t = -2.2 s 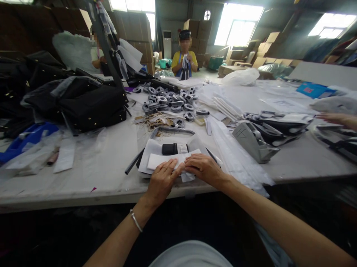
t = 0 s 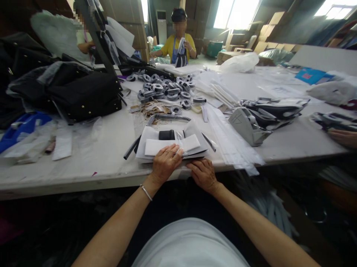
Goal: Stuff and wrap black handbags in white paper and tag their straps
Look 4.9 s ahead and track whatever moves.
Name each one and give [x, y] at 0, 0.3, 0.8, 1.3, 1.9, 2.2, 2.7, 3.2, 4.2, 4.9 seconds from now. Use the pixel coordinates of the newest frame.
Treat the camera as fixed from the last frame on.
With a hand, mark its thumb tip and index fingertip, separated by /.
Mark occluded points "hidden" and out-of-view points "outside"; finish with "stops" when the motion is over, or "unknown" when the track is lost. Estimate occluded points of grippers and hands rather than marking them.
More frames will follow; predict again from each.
translucent plastic strip: [181, 148] [183, 152] [184, 155] [180, 145] [180, 147] [180, 145] [181, 142] [181, 141] [182, 145] [184, 150]
right hand: [192, 169]/[187, 165] [190, 174]/[184, 174] [186, 149]/[184, 153] [182, 139]/[183, 139] [178, 139]/[183, 137] [182, 131]/[184, 130] [271, 121]/[273, 129] [267, 119]/[267, 124] [180, 139]/[179, 137] [175, 131]/[175, 131]

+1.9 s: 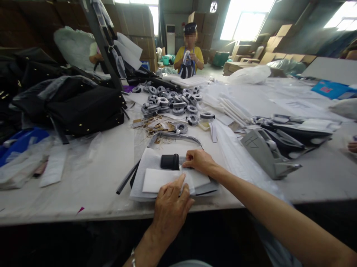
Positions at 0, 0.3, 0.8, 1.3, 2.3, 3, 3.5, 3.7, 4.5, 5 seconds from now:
black handbag wrapped in white paper: [173, 174] [172, 176] [171, 175] [172, 176] [172, 175] [172, 175] [170, 175] [173, 170] [179, 171] [180, 171]
translucent plastic strip: [185, 177] [185, 173] [187, 173] [187, 172] [187, 176] [189, 179] [183, 165] [185, 161] [193, 165] [193, 165]
left hand: [190, 196]/[189, 186] [188, 195]/[190, 185] [187, 196]/[193, 185] [188, 197]/[195, 185] [189, 198]/[191, 185] [189, 199]/[190, 184] [174, 198]/[181, 185] [155, 192]/[161, 178] [155, 196]/[166, 187] [157, 194]/[166, 181]
right hand: [183, 165]/[189, 163] [188, 157]/[190, 156] [300, 154]/[303, 162] [295, 151]/[294, 156] [185, 170]/[185, 165] [179, 157]/[180, 154] [175, 188]/[172, 173] [178, 189]/[176, 169] [178, 189]/[169, 181] [172, 197]/[166, 180]

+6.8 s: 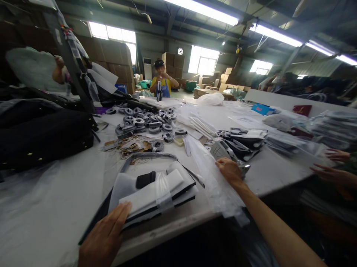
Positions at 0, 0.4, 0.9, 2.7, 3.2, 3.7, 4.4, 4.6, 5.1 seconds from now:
black handbag wrapped in white paper: [150, 194] [146, 184] [127, 171] [154, 200] [155, 199] [158, 199] [163, 190] [164, 189] [159, 192]
translucent plastic strip: [163, 191] [149, 188] [121, 179] [162, 199] stops
translucent plastic strip: [219, 174] [202, 199] [173, 209] [156, 163] [153, 168] [157, 221] [155, 209] [156, 215] [149, 212]
left hand: [119, 229]/[128, 207] [107, 220]/[109, 200] [99, 216]/[91, 202] [127, 235]/[140, 217] [132, 232]/[144, 213] [131, 230]/[139, 211] [136, 215]/[148, 201] [137, 216]/[149, 203] [138, 216]/[145, 202]
right hand: [217, 163]/[216, 165] [184, 189]/[185, 192] [168, 188]/[169, 180] [155, 163]/[152, 165] [158, 162]/[156, 163] outside outside [169, 259]/[156, 258] [157, 241]/[149, 242]

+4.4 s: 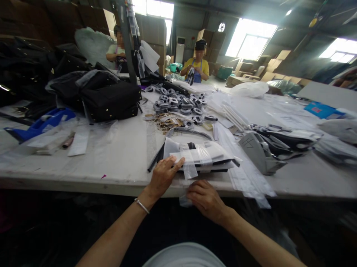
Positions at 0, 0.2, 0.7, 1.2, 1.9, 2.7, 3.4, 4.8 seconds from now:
translucent plastic strip: [189, 166] [188, 171] [185, 166] [186, 165] [185, 166] [185, 183] [185, 162] [187, 154]
left hand: [173, 166]/[184, 160] [174, 168]/[184, 161] [174, 167]/[181, 160] [173, 167]/[181, 159] [176, 169]/[183, 164] [176, 170]/[184, 166] [184, 163]/[182, 165] [189, 173]/[192, 164]
right hand: [192, 201]/[187, 200] [201, 195]/[193, 190] [192, 183]/[186, 182] [184, 168]/[184, 162] [189, 169]/[184, 159] [186, 191]/[182, 193] [183, 155]/[186, 158] unknown

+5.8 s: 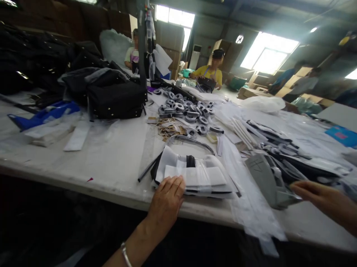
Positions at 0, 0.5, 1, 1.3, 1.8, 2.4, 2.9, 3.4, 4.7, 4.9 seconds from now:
black handbag wrapped in white paper: [192, 172] [188, 172] [185, 168] [186, 168] [185, 166] [185, 176] stops
translucent plastic strip: [181, 170] [180, 173] [173, 173] [172, 175] [171, 172] [183, 174] stops
brown hang tag with string: hidden hidden hidden hidden [165, 126] [136, 153] [106, 171] [108, 160] [147, 168] [169, 163]
left hand: [181, 195]/[188, 182] [180, 195]/[186, 182] [183, 190]/[185, 183] [164, 133]/[166, 130] [163, 124]/[162, 123] [134, 115]/[136, 109] [102, 125]/[103, 118] [85, 124]/[86, 115] [151, 168]/[157, 167] [155, 154]/[160, 149]
right hand: [288, 191]/[294, 189] [179, 174]/[179, 166] [177, 168]/[173, 148] [177, 170]/[173, 151] [177, 171]/[174, 152] [142, 144]/[145, 134] [118, 161]/[129, 149] [88, 177]/[105, 168] [149, 135]/[152, 139] [165, 131]/[168, 137]

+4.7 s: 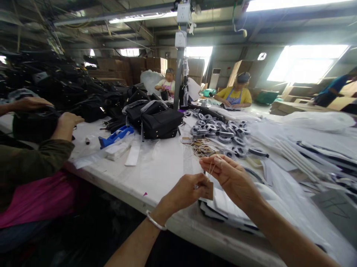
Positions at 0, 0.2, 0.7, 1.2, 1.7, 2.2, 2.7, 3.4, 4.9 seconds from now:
brown hang tag with string: [207, 189] [232, 187] [223, 177] [216, 173] [208, 163] [201, 162] [199, 167] [202, 169] hidden
left hand: [206, 190]/[211, 189] [206, 175]/[209, 170] [200, 173]/[205, 174] [201, 169]/[203, 171] [198, 159]/[198, 162] [197, 156]/[197, 158] [198, 160]/[199, 162] [198, 167]/[196, 165] [200, 157]/[198, 157]
right hand: [215, 159]/[211, 161] [224, 155]/[222, 159] [216, 174]/[216, 175] [209, 171]/[210, 171] [211, 156]/[209, 158] [201, 155]/[201, 160] [196, 164]/[198, 164] [197, 162]/[198, 164] [234, 157]/[223, 155]

